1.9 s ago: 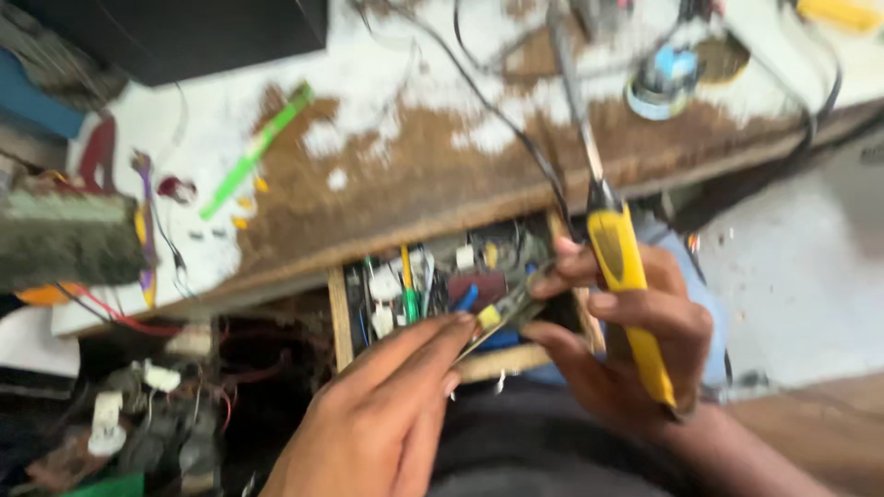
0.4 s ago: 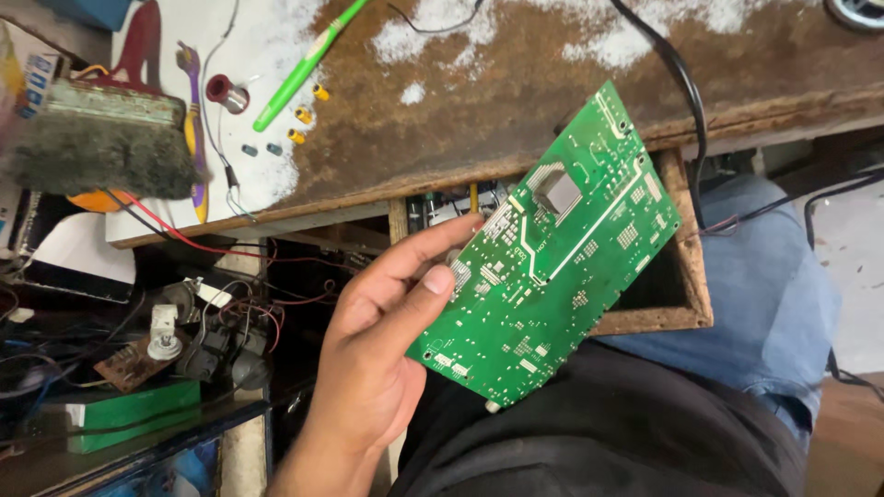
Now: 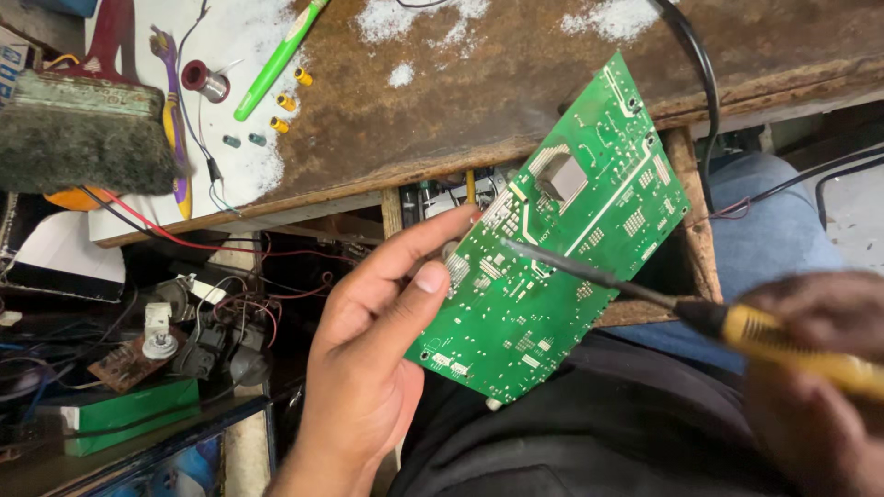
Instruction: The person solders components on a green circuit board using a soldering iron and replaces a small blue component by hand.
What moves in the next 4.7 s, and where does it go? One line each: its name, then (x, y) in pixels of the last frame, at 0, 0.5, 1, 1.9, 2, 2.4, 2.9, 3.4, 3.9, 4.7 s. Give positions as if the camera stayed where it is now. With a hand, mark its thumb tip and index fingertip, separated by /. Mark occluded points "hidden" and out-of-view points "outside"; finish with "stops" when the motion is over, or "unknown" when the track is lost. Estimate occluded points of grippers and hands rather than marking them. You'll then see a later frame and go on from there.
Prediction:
yellow soldering iron: (739, 326) (689, 261) (689, 257) (663, 285) (661, 283) (662, 284) (659, 290) (660, 286) (667, 284) (668, 288)
left hand: (439, 269)/(473, 214) (432, 265)/(482, 220) (436, 269)/(489, 222) (433, 273)/(480, 222) (433, 273)/(478, 222) (438, 274)/(480, 222) (439, 275)/(480, 223) (438, 270)/(475, 216) (438, 274)/(476, 217) (470, 251)/(494, 227)
right hand: (811, 343)/(791, 316) (766, 269)/(739, 261) (763, 265)/(739, 255) (728, 308)/(706, 276) (727, 307)/(704, 273) (725, 309)/(706, 276) (721, 317)/(702, 279) (722, 314)/(705, 279) (731, 314)/(714, 279) (732, 315)/(713, 281)

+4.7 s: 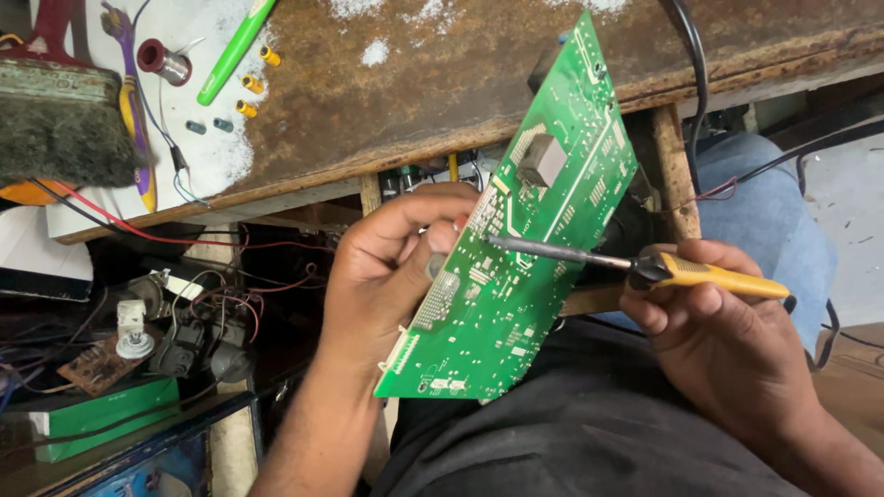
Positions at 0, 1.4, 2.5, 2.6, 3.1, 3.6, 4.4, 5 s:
green circuit board: (518, 225) (512, 232) (513, 231) (513, 231) (514, 233) (512, 231) (509, 231) (495, 236)
left hand: (444, 234)/(469, 209) (438, 251)/(472, 231) (435, 252)/(475, 229) (434, 253)/(476, 230) (438, 252)/(473, 237) (438, 257)/(468, 235) (430, 252)/(464, 243) (420, 246)/(455, 234)

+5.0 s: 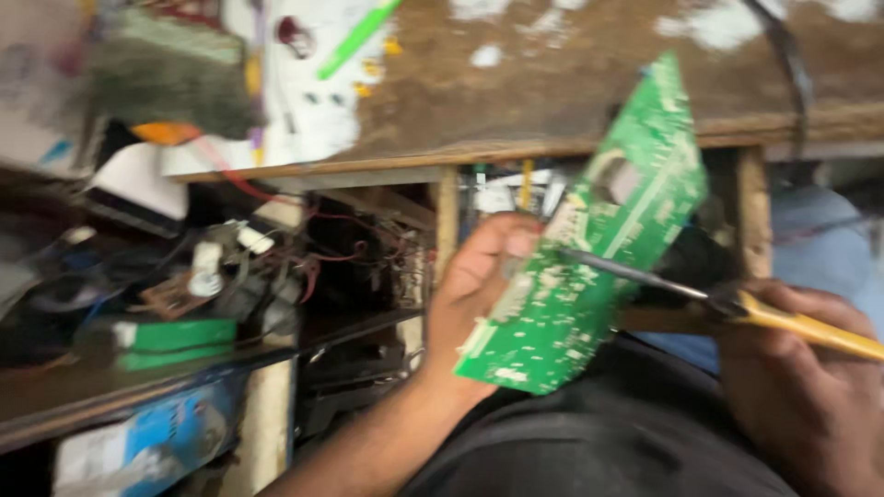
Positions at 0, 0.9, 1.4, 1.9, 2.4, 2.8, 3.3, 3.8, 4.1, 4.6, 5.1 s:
green circuit board: (587, 242) (594, 238) (592, 248) (597, 252) (597, 252) (597, 248) (599, 251) stops
yellow soldering iron: (732, 305) (730, 297) (732, 305) (755, 303) (739, 308) (741, 311) (855, 339) (823, 376) (817, 374) (804, 388) (781, 412)
left hand: (514, 237)/(546, 233) (526, 242)/(541, 237) (523, 235)/(549, 236) (529, 236)/(560, 233) (529, 236)/(563, 237) (530, 234)/(563, 233) (529, 234)/(562, 234) (535, 236)/(566, 233) stops
right hand: (784, 338)/(777, 310) (789, 337)/(788, 300) (793, 342)/(788, 302) (818, 350)/(807, 308) (813, 350)/(794, 310) (813, 359)/(802, 319) (875, 398)/outside (881, 405)/outside (883, 406)/outside (841, 423)/(882, 380) (827, 494)/(826, 417)

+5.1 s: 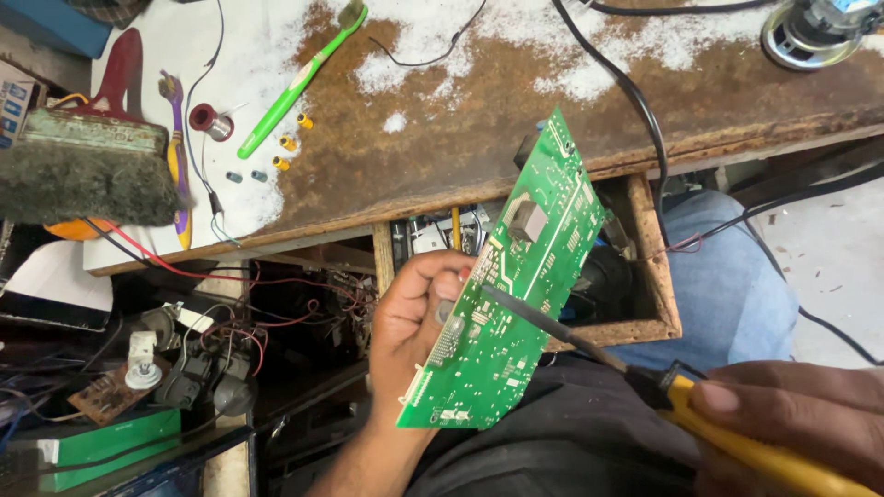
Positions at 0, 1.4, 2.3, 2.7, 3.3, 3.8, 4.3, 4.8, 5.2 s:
green circuit board: (506, 283) (502, 274) (500, 266) (507, 261) (520, 252) (552, 222) (545, 184) (547, 225) (536, 230)
yellow soldering iron: (670, 391) (696, 362) (747, 325) (706, 288) (709, 220) (731, 125) (692, 101) (695, 153) (704, 193)
small blue capacitor: hidden (435, 270) (377, 272) (358, 263) (374, 258) hidden hidden hidden (463, 290)
left hand: (446, 273)/(477, 266) (410, 266)/(446, 266) (362, 271)/(386, 276) (339, 266)/(365, 268) (355, 262)/(385, 264) (487, 315)/(505, 321) (505, 288)/(518, 300) (492, 289)/(506, 301) (448, 300)/(457, 286)
right hand: (717, 453)/(697, 388) (719, 378)/(740, 337) (749, 342)/(764, 316) (686, 330)/(696, 331) (613, 289)/(677, 284) (661, 202)/(712, 183) (640, 200)/(682, 174) (634, 233)/(674, 221) (625, 268)/(677, 258)

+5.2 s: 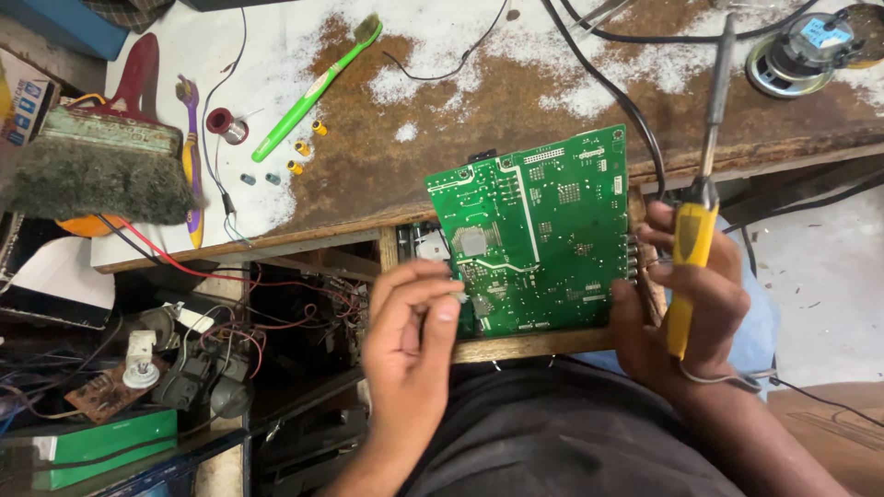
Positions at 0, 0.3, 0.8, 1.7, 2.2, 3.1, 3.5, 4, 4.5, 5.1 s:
yellow soldering iron: (698, 207) (677, 223) (684, 223) (687, 222) (688, 222) (682, 221) (686, 217) (686, 218) (686, 217) (692, 211)
small blue capacitor: (460, 295) (456, 283) hidden hidden hidden (271, 153) stops
wide paintbrush with red handle: (108, 145) (108, 145) (108, 145) (108, 145) (108, 145) (91, 131) (77, 105) (127, 103) (112, 101) (112, 101)
left hand: (453, 302)/(461, 289) (441, 298)/(448, 278) (392, 280)/(404, 263) (255, 153)/(238, 130) (267, 131)/(258, 108) (14, 213)/(2, 164) outside (44, 157)/(40, 139) (128, 215)/(95, 185) (91, 166)/(72, 141)
right hand: (621, 276)/(672, 266) (615, 283)/(656, 280) (619, 284)/(664, 279) (628, 285)/(666, 281) (628, 286)/(669, 281) (627, 286)/(663, 281) (630, 283)/(667, 278) stops

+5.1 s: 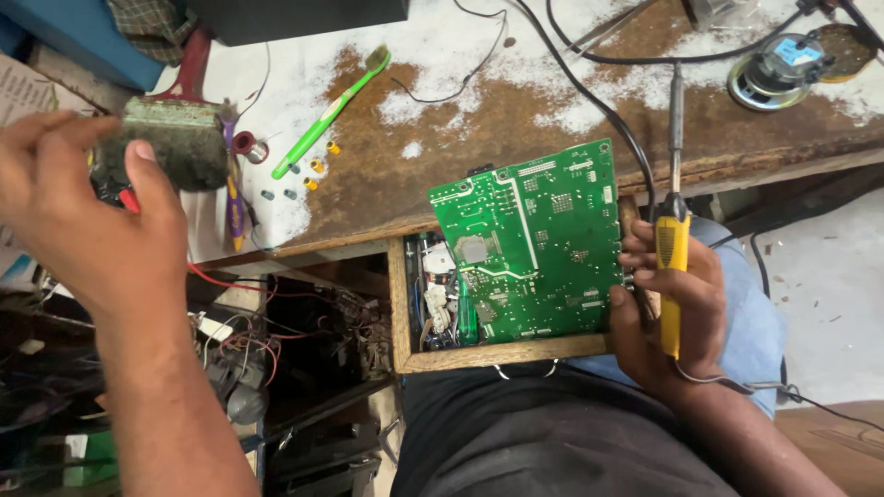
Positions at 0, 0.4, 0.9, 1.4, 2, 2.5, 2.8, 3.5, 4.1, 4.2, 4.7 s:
green toothbrush: (330, 113) (330, 113) (335, 97) (347, 46) (438, 285) (473, 302) (464, 302) (443, 312) (429, 294) (443, 320) (447, 329)
left hand: (140, 183)/(126, 161) (343, 233)/(341, 221) (322, 113)/(318, 95) (338, 80)/(332, 57) (412, 311)/(422, 290) (462, 321)/(457, 311) (456, 333)/(452, 320) (417, 327)/(421, 315) (406, 321)/(418, 308) (410, 334)/(428, 321) (415, 343)/(432, 325)
right hand: (624, 284)/(653, 277) (622, 284)/(653, 270) (621, 280)/(662, 273) (623, 274)/(662, 265) (609, 274)/(651, 256) stops

